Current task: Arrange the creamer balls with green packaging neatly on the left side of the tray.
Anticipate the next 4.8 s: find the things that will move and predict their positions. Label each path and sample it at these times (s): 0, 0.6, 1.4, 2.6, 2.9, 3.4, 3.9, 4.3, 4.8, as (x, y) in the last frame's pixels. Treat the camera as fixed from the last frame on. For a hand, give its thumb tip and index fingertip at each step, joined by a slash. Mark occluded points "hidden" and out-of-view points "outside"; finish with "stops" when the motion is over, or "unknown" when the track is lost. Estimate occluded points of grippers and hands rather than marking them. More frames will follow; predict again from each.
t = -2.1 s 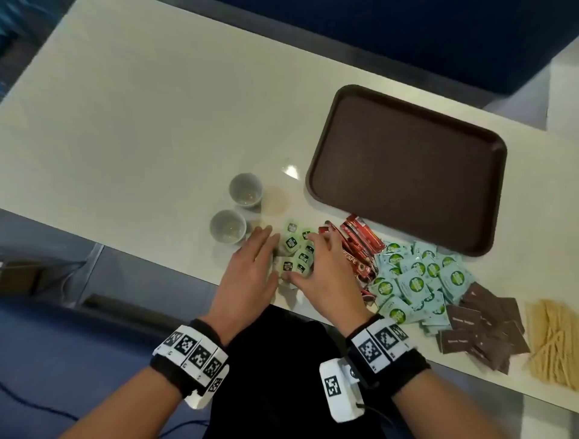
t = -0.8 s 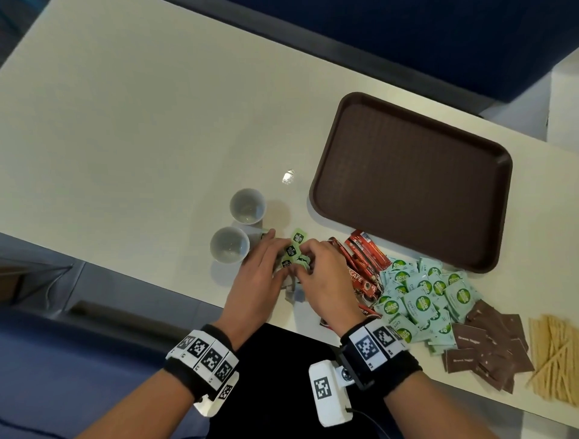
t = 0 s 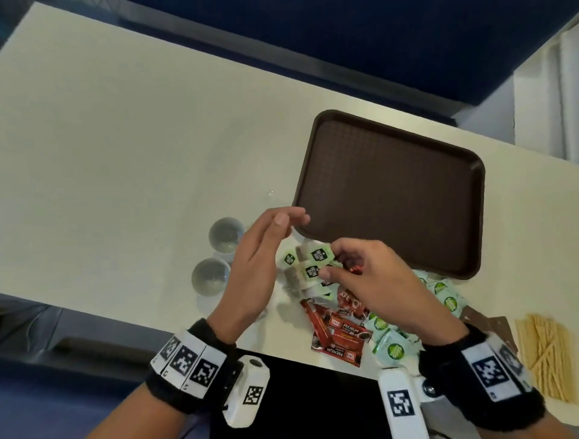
green-labelled creamer: (308, 274) (330, 189) (329, 162) (332, 113) (332, 113) (335, 92) stops
green-labelled creamer: hidden hidden hidden (313, 165) (312, 162) (312, 161) (316, 155) (313, 152) (338, 106)
green-labelled creamer: (288, 261) (330, 173) (316, 155) (306, 149) (305, 148) (305, 146) (307, 144) (301, 144) (292, 146)
left hand: (279, 217)/(301, 216) (322, 155)/(369, 177) (312, 143)/(339, 152) (301, 139)/(326, 142) (301, 137)/(325, 142) (301, 136)/(326, 144) (305, 132)/(327, 146) (296, 131)/(319, 145) (288, 133)/(314, 143)
right hand: (316, 269)/(319, 264) (342, 183)/(342, 179) (335, 166)/(342, 155) (334, 107)/(332, 104) (335, 107)/(333, 103) (330, 108)/(334, 104) (321, 155)/(330, 142) (323, 144)/(330, 141) (347, 99)/(345, 98)

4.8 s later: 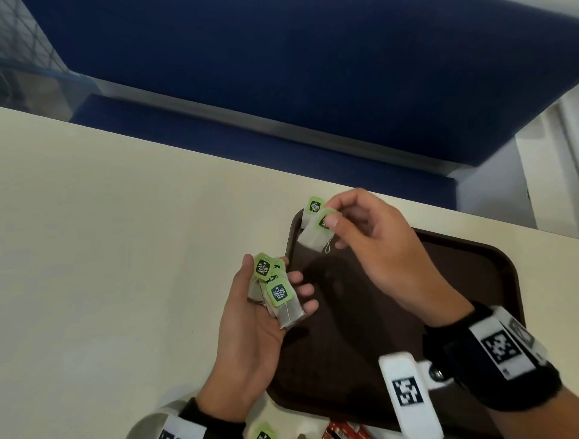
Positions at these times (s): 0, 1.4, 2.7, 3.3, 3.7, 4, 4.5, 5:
green-labelled creamer: (318, 231) hidden hidden (312, 214) stops
green-labelled creamer: (261, 272) (266, 278) (306, 242) (307, 232) stops
green-labelled creamer: (283, 300) (288, 309) (278, 310) (281, 309) (295, 308) (303, 308) (310, 269) (304, 248)
green-labelled creamer: hidden hidden (270, 285) (272, 285) (280, 287) (287, 289) (278, 299) (272, 303)
green-labelled creamer: hidden hidden (271, 273) (273, 272) (283, 273) (287, 275) (276, 276) (269, 278)
left hand: (252, 260)/(291, 262) (259, 264)/(300, 269) (244, 267)/(288, 271) (258, 275)/(291, 271) (273, 282)/(303, 275) (288, 293)/(307, 280) (277, 297)/(294, 277) (269, 302)/(287, 280)
right hand: (330, 219)/(327, 216) (290, 247)/(292, 235) (308, 231)/(305, 229) (316, 219)/(316, 203) (285, 310)/(282, 284) (298, 305)/(301, 289) (316, 264)/(312, 258) (305, 240)/(302, 235)

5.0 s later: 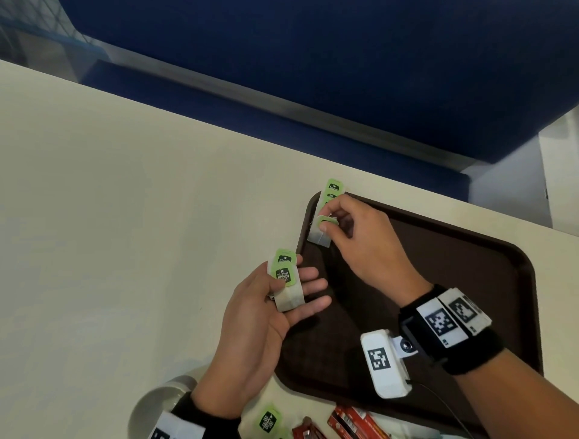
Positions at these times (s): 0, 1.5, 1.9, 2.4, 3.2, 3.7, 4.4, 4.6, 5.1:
green-labelled creamer: (322, 231) (326, 219) stops
green-labelled creamer: (286, 284) (327, 243) (319, 243) (321, 229) stops
green-labelled creamer: (284, 259) (269, 267) (270, 265) (286, 263) (317, 256) (318, 249) stops
green-labelled creamer: hidden hidden hidden hidden outside outside outside outside (274, 436)
left hand: (283, 283)/(302, 262) (262, 265)/(284, 255) (260, 268)/(282, 257) (287, 269)/(283, 251) (286, 283)/(287, 264) (286, 285)/(289, 271) (285, 320)/(296, 302) (272, 344)/(287, 327) (228, 359)/(245, 344)
right hand: (322, 223)/(320, 217) (331, 246)/(338, 235) (321, 238)/(325, 232) (314, 242)/(318, 227) (323, 253)/(323, 247) (325, 247)/(335, 232) (285, 403)/(281, 394) outside/(266, 414) outside/(273, 416)

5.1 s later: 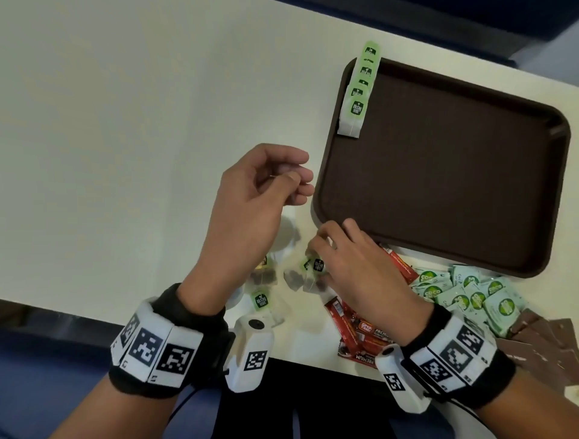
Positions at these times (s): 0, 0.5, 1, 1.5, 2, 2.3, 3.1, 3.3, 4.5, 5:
green-labelled creamer: (264, 305) (264, 305) (264, 305) (264, 305) (264, 305) (264, 305) (376, 202) (388, 170) (353, 123) (356, 111)
green-labelled creamer: (263, 268) hidden hidden hidden (283, 282) (297, 266) (355, 203) (366, 173) (322, 149) (340, 145)
green-labelled creamer: (316, 271) (316, 245) (316, 207) (289, 191) (287, 183) (294, 185) (343, 186) (355, 158) (308, 134) (326, 128)
green-labelled creamer: (295, 275) (292, 244) (288, 208) (268, 195) (267, 191) (274, 191) hidden hidden (289, 172) (305, 168)
left hand: (288, 177)/(301, 166) (320, 252)/(338, 217) (309, 214)/(313, 211) (286, 198)/(289, 197) (281, 190)/(286, 190) (289, 191)/(295, 189) (345, 187)/(361, 188) (358, 156)/(370, 162) (320, 132)/(316, 134) (337, 137)/(337, 133)
right hand: (330, 280)/(316, 250) (323, 273)/(330, 263) (329, 236)/(346, 209) (268, 262)/(266, 238) (278, 285)/(274, 261) (272, 316)/(254, 278) (365, 204)/(372, 189) (377, 172)/(384, 155) (350, 122)/(353, 107) (354, 140)/(356, 116)

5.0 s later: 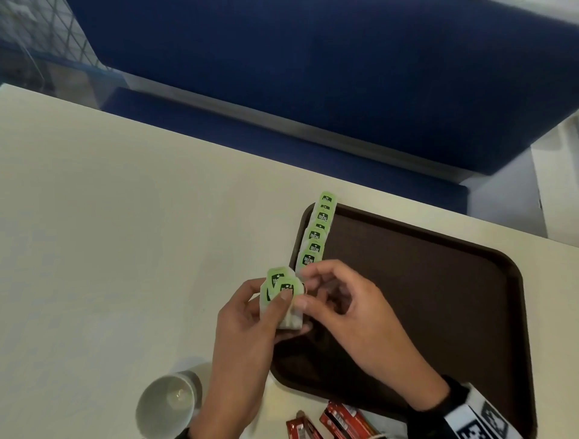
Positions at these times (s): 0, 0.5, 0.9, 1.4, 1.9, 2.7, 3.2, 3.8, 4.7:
green-labelled creamer: (289, 300) (306, 291) (305, 285) (305, 275) (307, 268) stops
green-labelled creamer: (278, 277) (264, 295) (258, 297) (261, 298) (298, 299) (301, 289) (301, 286) (300, 279) (300, 279)
green-labelled creamer: (268, 297) (252, 304) (244, 306) (246, 306) (275, 319) (256, 301) (274, 285) (309, 299) (296, 298)
left hand: (286, 293)/(287, 285) (260, 286)/(269, 286) (250, 287)/(263, 287) (255, 288)/(265, 290) (269, 294)/(283, 299) (249, 289)/(264, 286) (270, 281)/(273, 272) (275, 282)/(278, 275) (280, 298)/(278, 286)
right hand: (299, 302)/(301, 277) (321, 295)/(323, 289) (314, 281)/(317, 275) (314, 274)/(323, 261) (308, 298)/(305, 294) (309, 288)/(310, 287) (317, 284)/(321, 275) (313, 308)/(315, 302) (308, 305)/(320, 300)

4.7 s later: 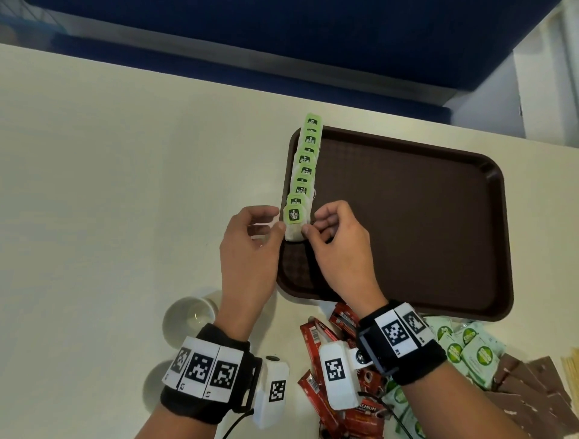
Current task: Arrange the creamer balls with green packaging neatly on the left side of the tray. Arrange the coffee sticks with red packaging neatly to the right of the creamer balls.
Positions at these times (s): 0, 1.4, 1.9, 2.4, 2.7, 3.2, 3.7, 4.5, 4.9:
bunch of red coffee sticks: (324, 353) (324, 353) (324, 353) (323, 336) (320, 332) (311, 323) (307, 313) (345, 292) (386, 285)
red Premium coffee stick: hidden hidden (372, 416) (372, 416) (372, 416) (372, 416) (372, 416) (372, 416) (362, 391)
left hand: (279, 219)/(276, 207) (295, 228)/(301, 209) (351, 319)/(369, 315) (315, 324)/(331, 311) (318, 333)/(328, 314) (304, 334)/(322, 315) (295, 314)/(307, 302) (332, 365)/(337, 333) (333, 345)/(338, 335)
right hand: (307, 224)/(317, 217) (354, 236)/(368, 222) (390, 359)/(399, 323) (320, 392)/(377, 306) (306, 395)/(368, 316) (311, 363)/(343, 335) (315, 351)/(330, 315) (344, 321)/(356, 308) (396, 284)/(397, 284)

